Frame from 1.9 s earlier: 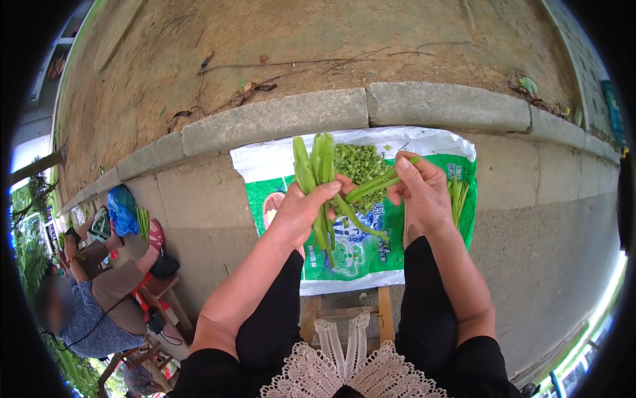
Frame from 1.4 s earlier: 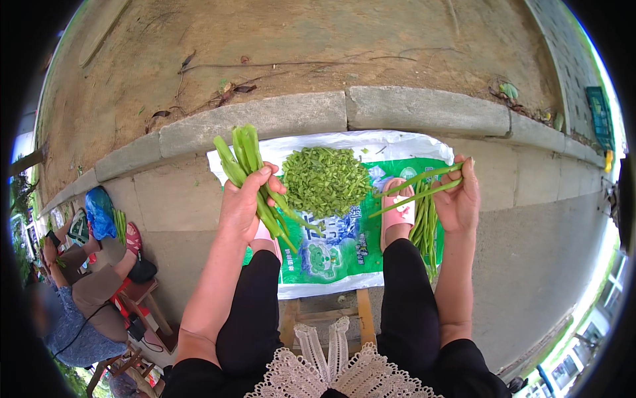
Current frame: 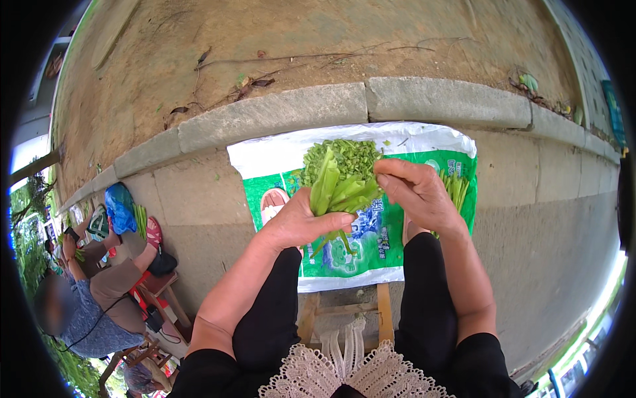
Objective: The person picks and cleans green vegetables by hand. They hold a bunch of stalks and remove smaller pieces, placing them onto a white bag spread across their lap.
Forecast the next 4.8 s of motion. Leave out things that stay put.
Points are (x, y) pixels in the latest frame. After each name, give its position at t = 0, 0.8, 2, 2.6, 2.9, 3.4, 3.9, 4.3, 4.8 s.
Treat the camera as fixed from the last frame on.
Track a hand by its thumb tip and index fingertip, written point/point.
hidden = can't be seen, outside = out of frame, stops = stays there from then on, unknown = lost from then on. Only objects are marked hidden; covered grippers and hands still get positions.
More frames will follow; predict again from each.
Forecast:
bunch of green stalks: (336, 197) (276, 185) (286, 187) (291, 189) (295, 189) (295, 190) (299, 219) (268, 286) (272, 228)
small bunch of green stalks: hidden (454, 212) (454, 212) (452, 208) (453, 208) (464, 223) (513, 231) (344, 364) hidden
left hand: (353, 218)/(354, 206) (262, 155)/(275, 159) (282, 160)/(285, 167) (292, 163)/(294, 171) (296, 164)/(297, 172) (301, 168)/(302, 172) (327, 205)/(325, 199) (325, 302)/(331, 267) (293, 240)/(303, 205)
right hand: (382, 180)/(377, 167) (465, 205)/(469, 201) (446, 205)/(464, 202) (446, 205)/(456, 200) (446, 206)/(460, 198) (459, 216)/(461, 208) (498, 219)/(500, 207) (356, 269)/(348, 229) (297, 232)/(301, 170)

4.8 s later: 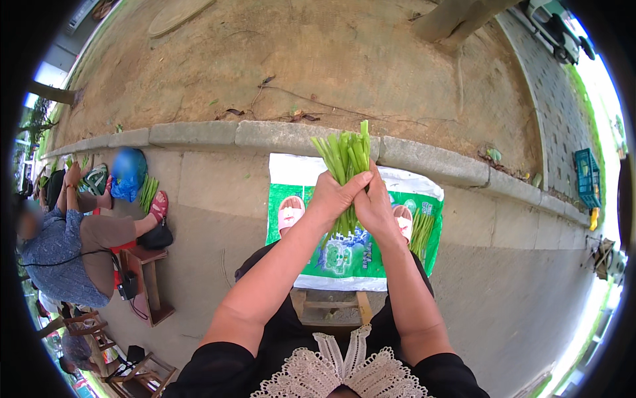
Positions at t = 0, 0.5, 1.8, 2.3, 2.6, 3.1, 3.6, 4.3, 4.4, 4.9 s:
bunch of green stalks: (346, 179) (352, 175) (319, 170) (281, 159) (280, 158) (380, 193) (371, 187) (359, 193) (362, 195) (364, 198)
left hand: (368, 175)/(364, 172) (361, 172)/(361, 170) (277, 128)/(284, 127) (235, 131)/(238, 136) (233, 128)/(237, 135) (388, 215)/(387, 198) (379, 209)/(372, 191) (359, 218)/(364, 193) (358, 224)/(363, 199) (360, 227)/(361, 211)
right hand: (358, 183)/(364, 158) (353, 189)/(365, 159) (366, 222)/(357, 209) (409, 194)/(410, 208) (427, 185)/(426, 187) (423, 172)/(414, 166) (427, 170)/(423, 165) (407, 185)/(402, 178) (407, 187)/(401, 174) (400, 194)/(394, 182)

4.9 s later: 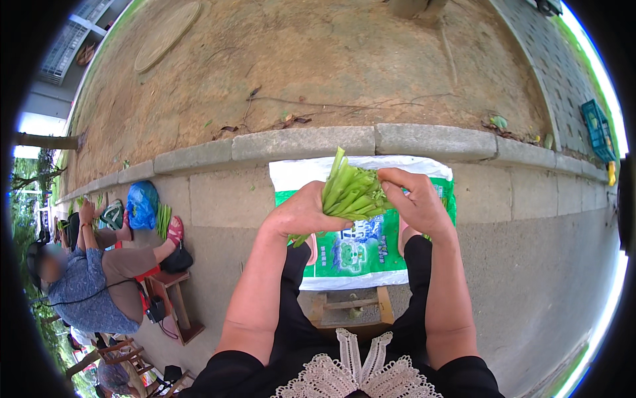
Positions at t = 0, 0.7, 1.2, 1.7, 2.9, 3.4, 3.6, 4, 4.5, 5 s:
bunch of green stalks: (344, 197) (315, 175) (239, 234) (284, 207) stops
bunch of green stalks: (432, 223) (432, 223) (432, 223) (432, 223) (432, 223) (433, 218) (433, 217) (436, 225) (508, 201) (394, 239)
left hand: (350, 227)/(351, 210) (326, 191)/(316, 181) (264, 220)/(256, 214) (298, 209)/(282, 201) (271, 245)/(266, 239) (271, 244)/(267, 236) (271, 245)/(267, 238) (268, 242)/(265, 237) (277, 197)/(275, 188) (366, 185)/(373, 177)
right hand: (388, 186)/(381, 173) (418, 157)/(420, 137) (427, 193)/(431, 174) (419, 220)/(412, 193) (428, 224)/(448, 218) (424, 223)/(446, 213) (424, 220)/(445, 211) (431, 223)/(439, 219) (496, 193)/(499, 186) (397, 193)/(388, 174)

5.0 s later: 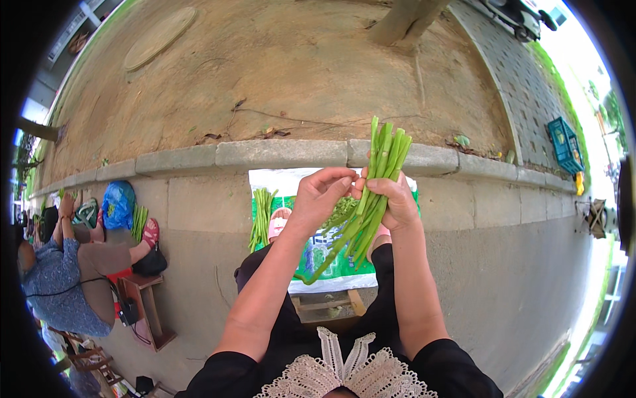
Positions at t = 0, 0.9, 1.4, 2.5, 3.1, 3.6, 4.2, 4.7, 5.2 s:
bunch of green stalks: (378, 191) (360, 176) (360, 176) (337, 172) (260, 214) (262, 216) (259, 195) (297, 165) (319, 155)
long thick green stalk: hidden hidden hidden (198, 147) (163, 203) (187, 196) (212, 189) (268, 134) hidden
short green stalk: hidden (328, 149) (340, 165) (180, 156) (154, 211) (177, 203) (208, 192) (264, 141) hidden
left hand: (348, 178)/(353, 172) (326, 162)/(331, 160) (350, 186)/(347, 183) (193, 146)/(195, 139) (158, 203)/(160, 198) (184, 198)/(188, 194) (217, 192)/(222, 194) (278, 149)/(287, 160) (335, 176)/(336, 163)
right hand: (373, 181)/(366, 168) (372, 161)/(372, 150) (366, 162)/(366, 159) (356, 157)/(363, 148) (260, 212)/(263, 210) (266, 213)/(273, 206) (264, 199)/(263, 192) (311, 155)/(310, 140) (336, 152)/(339, 149)

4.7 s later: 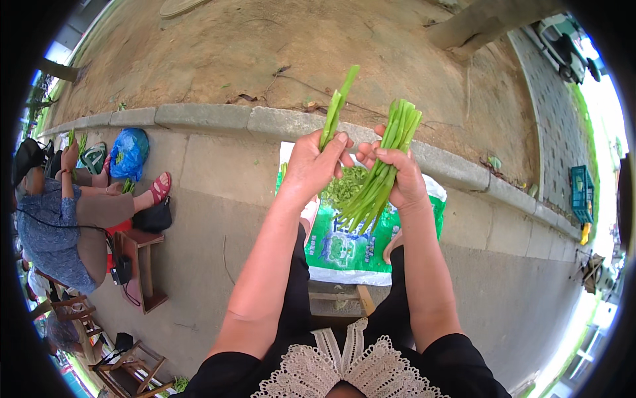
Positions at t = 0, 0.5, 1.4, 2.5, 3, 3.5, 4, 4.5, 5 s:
bunch of green stalks: (386, 167) (411, 161) (380, 164) (284, 197) stops
long thick green stalk: (336, 114) hidden hidden hidden hidden hidden (419, 169) (432, 186) (401, 166)
short green stalk: (329, 121) hidden hidden hidden hidden hidden hidden hidden (424, 170)
left hand: (345, 135)/(350, 148) (397, 179)/(398, 164) (384, 181)/(386, 169) (283, 202)/(277, 200) (292, 197)/(280, 195) (285, 197)/(279, 198) (411, 183)/(401, 180) (432, 206)/(426, 204) (405, 175)/(400, 176)
right hand: (380, 151)/(377, 132) (404, 153)/(404, 150) (372, 160)/(382, 143) (412, 217)/(422, 192) (399, 226)/(404, 207) (394, 227)/(398, 206) (428, 168)/(420, 153) (452, 176)/(450, 160) (447, 172)/(440, 164)

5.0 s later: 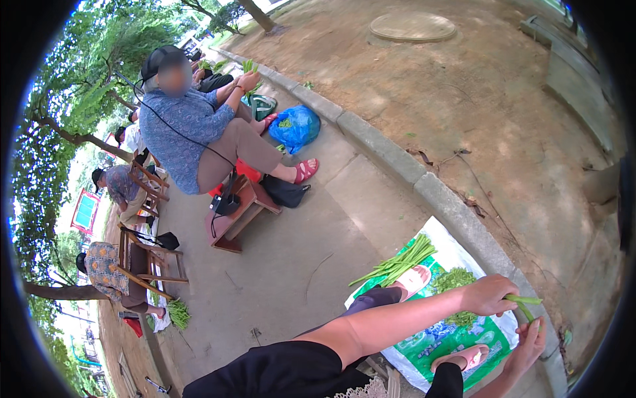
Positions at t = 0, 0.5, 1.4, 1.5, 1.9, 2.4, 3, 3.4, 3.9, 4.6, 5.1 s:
long thick green stalk: (515, 298) (509, 293) (531, 302) (528, 304) (535, 327) (512, 317) (516, 322) (515, 328) (509, 330) (517, 330) (521, 335)
short green stalk: (525, 311) (524, 310) (522, 289) (521, 293) (515, 275) (515, 290) hidden hidden hidden hidden (501, 339)
left hand: (513, 307)/(508, 306) (512, 302)/(508, 297) (521, 302)/(517, 309) (520, 304)/(517, 313) (523, 280)/(522, 294) (526, 287)/(533, 297) (514, 313)/(519, 308) (508, 320)/(508, 314) (501, 324)/(500, 318) (518, 306)/(514, 307) (512, 308)/(512, 306)
right hand: (537, 322)/(536, 313) (534, 321)/(525, 320) (555, 325)/(549, 311) (541, 313)/(533, 300) (553, 326)/(551, 319) (504, 309)/(496, 315) (507, 317)/(511, 310) (508, 321)/(506, 323) (505, 325)/(503, 328) (512, 319)/(508, 325) (507, 324)/(503, 337)

